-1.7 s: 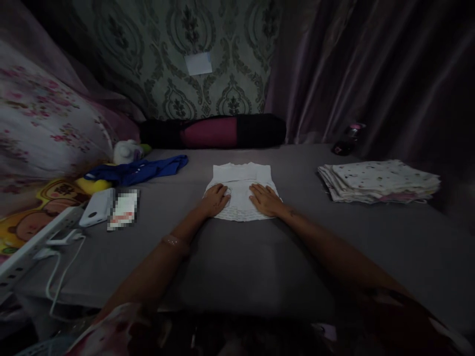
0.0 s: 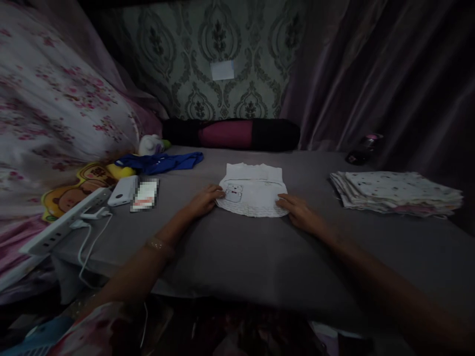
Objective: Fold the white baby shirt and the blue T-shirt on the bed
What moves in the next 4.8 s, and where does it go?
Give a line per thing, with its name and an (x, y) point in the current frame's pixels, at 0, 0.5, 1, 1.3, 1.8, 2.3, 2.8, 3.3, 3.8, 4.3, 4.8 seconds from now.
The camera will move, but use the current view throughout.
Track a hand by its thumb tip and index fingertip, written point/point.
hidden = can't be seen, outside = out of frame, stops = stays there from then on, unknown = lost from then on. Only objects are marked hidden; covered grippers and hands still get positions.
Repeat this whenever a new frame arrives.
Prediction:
white baby shirt: (253, 190) (254, 178) stops
left hand: (215, 201)/(226, 196) (224, 180)/(231, 177) (229, 168)/(234, 165) (230, 166)/(232, 164) (228, 168)/(224, 165) (169, 193)/(157, 192) (161, 193)/(147, 195) (233, 176)/(231, 171) (250, 172)/(250, 169) (251, 170)/(249, 166) (242, 172)/(239, 167)
right hand: (292, 211)/(276, 204) (286, 188)/(275, 180) (281, 172)/(273, 167) (280, 169)/(275, 166) (263, 170)/(263, 164) (249, 178)/(248, 171) (249, 178)/(248, 172) (252, 176)/(250, 171) (253, 176)/(251, 170) (255, 170)/(257, 166) (262, 172)/(267, 168)

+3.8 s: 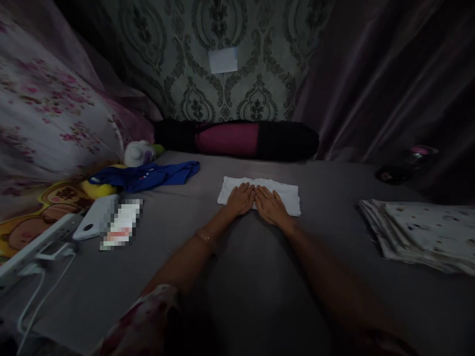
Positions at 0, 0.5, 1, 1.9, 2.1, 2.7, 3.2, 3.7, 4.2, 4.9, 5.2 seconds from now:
left hand: (254, 194)/(253, 186) (254, 190)/(252, 183) (244, 192)/(240, 183) (236, 190)/(231, 181) (236, 190)/(231, 181) (248, 193)/(247, 185) (250, 192)/(248, 185) (252, 192)/(252, 186) (225, 191)/(226, 188) (220, 193)/(223, 191) (221, 193)/(223, 190)
right hand: (257, 199)/(254, 189) (260, 190)/(262, 183) (269, 194)/(274, 186) (281, 195)/(286, 187) (281, 195)/(286, 187) (265, 193)/(267, 185) (262, 191)/(265, 184) (255, 193)/(255, 185) (247, 189)/(248, 180) (241, 190)/(245, 184) (232, 188)/(238, 180)

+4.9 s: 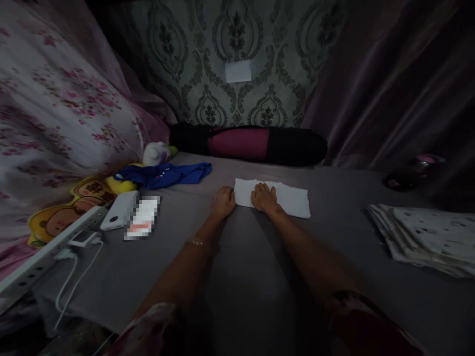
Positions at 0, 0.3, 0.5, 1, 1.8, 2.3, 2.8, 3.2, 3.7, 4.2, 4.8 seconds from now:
left hand: (233, 193)/(235, 191) (234, 193)/(235, 191) (234, 194)/(235, 191) (231, 192)/(234, 189) (232, 191)/(234, 184) (242, 198)/(244, 190) (245, 200)/(246, 191) (246, 203)/(246, 192) (246, 202)/(246, 193) (254, 196)/(254, 188) (244, 184)/(247, 182)
right hand: (253, 191)/(255, 186) (244, 189)/(249, 182) (244, 190)/(249, 183) (241, 188)/(245, 181) (237, 187)/(239, 180) (246, 193)/(246, 185) (256, 190)/(257, 182) (265, 193)/(265, 186) (276, 194)/(279, 187) (286, 198)/(290, 190) (294, 191)/(294, 189)

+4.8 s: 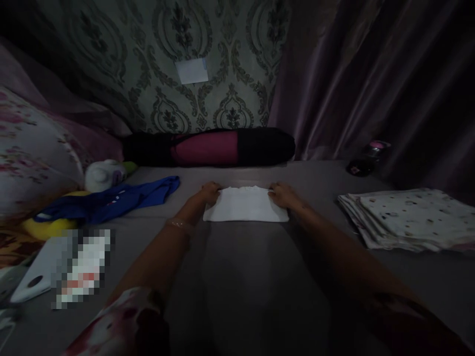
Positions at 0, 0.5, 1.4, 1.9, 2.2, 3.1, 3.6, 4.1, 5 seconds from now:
white baby shirt: (245, 204) (246, 203) (253, 220) (250, 229) (252, 227) stops
left hand: (218, 193)/(222, 190) (218, 194)/(218, 191) (207, 221)/(219, 216) (206, 245)/(219, 238) (241, 225)/(243, 214) (246, 222)/(241, 209) (240, 222)/(235, 209) (221, 224)/(220, 214) (214, 222)/(215, 215)
right hand: (270, 192)/(270, 190) (273, 195)/(272, 192) (296, 225)/(286, 219) (298, 245)/(281, 237) (267, 225)/(261, 210) (259, 220)/(258, 207) (263, 220)/(262, 207) (272, 218)/(274, 206) (253, 219)/(253, 207)

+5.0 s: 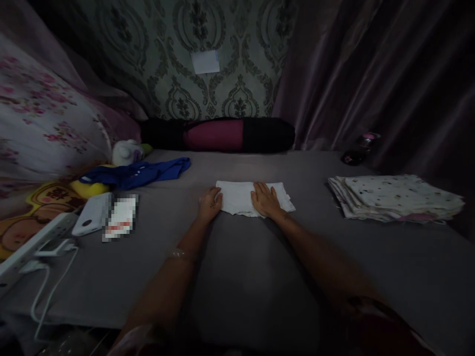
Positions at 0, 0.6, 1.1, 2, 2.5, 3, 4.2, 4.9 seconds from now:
left hand: (220, 194)/(222, 189) (219, 193)/(221, 190) (218, 193)/(221, 190) (210, 193)/(215, 189) (207, 194)/(212, 187) (206, 195)/(210, 188) (207, 193)/(211, 187) (223, 196)/(227, 190)
right hand: (253, 193)/(254, 185) (241, 190)/(243, 182) (240, 191)/(242, 183) (228, 193)/(232, 183) (220, 192)/(223, 183) (217, 190)/(221, 182) (219, 192)/(222, 183) (232, 191)/(234, 184)

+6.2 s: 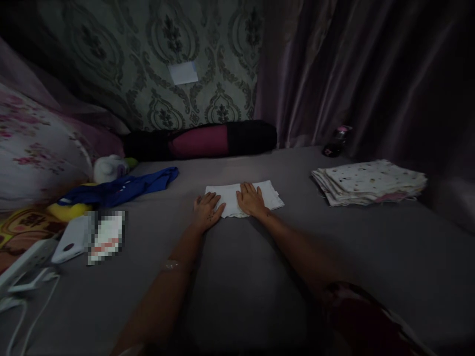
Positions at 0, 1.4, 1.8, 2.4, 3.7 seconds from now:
white baby shirt: (242, 199) (240, 200) (239, 200) (314, 174) (368, 174)
left hand: (223, 205)/(222, 197) (212, 197)/(205, 201) (220, 192)/(212, 194) (291, 162)/(284, 165) (333, 175)/(327, 178)
right hand: (238, 192)/(241, 185) (268, 189)/(271, 196) unknown

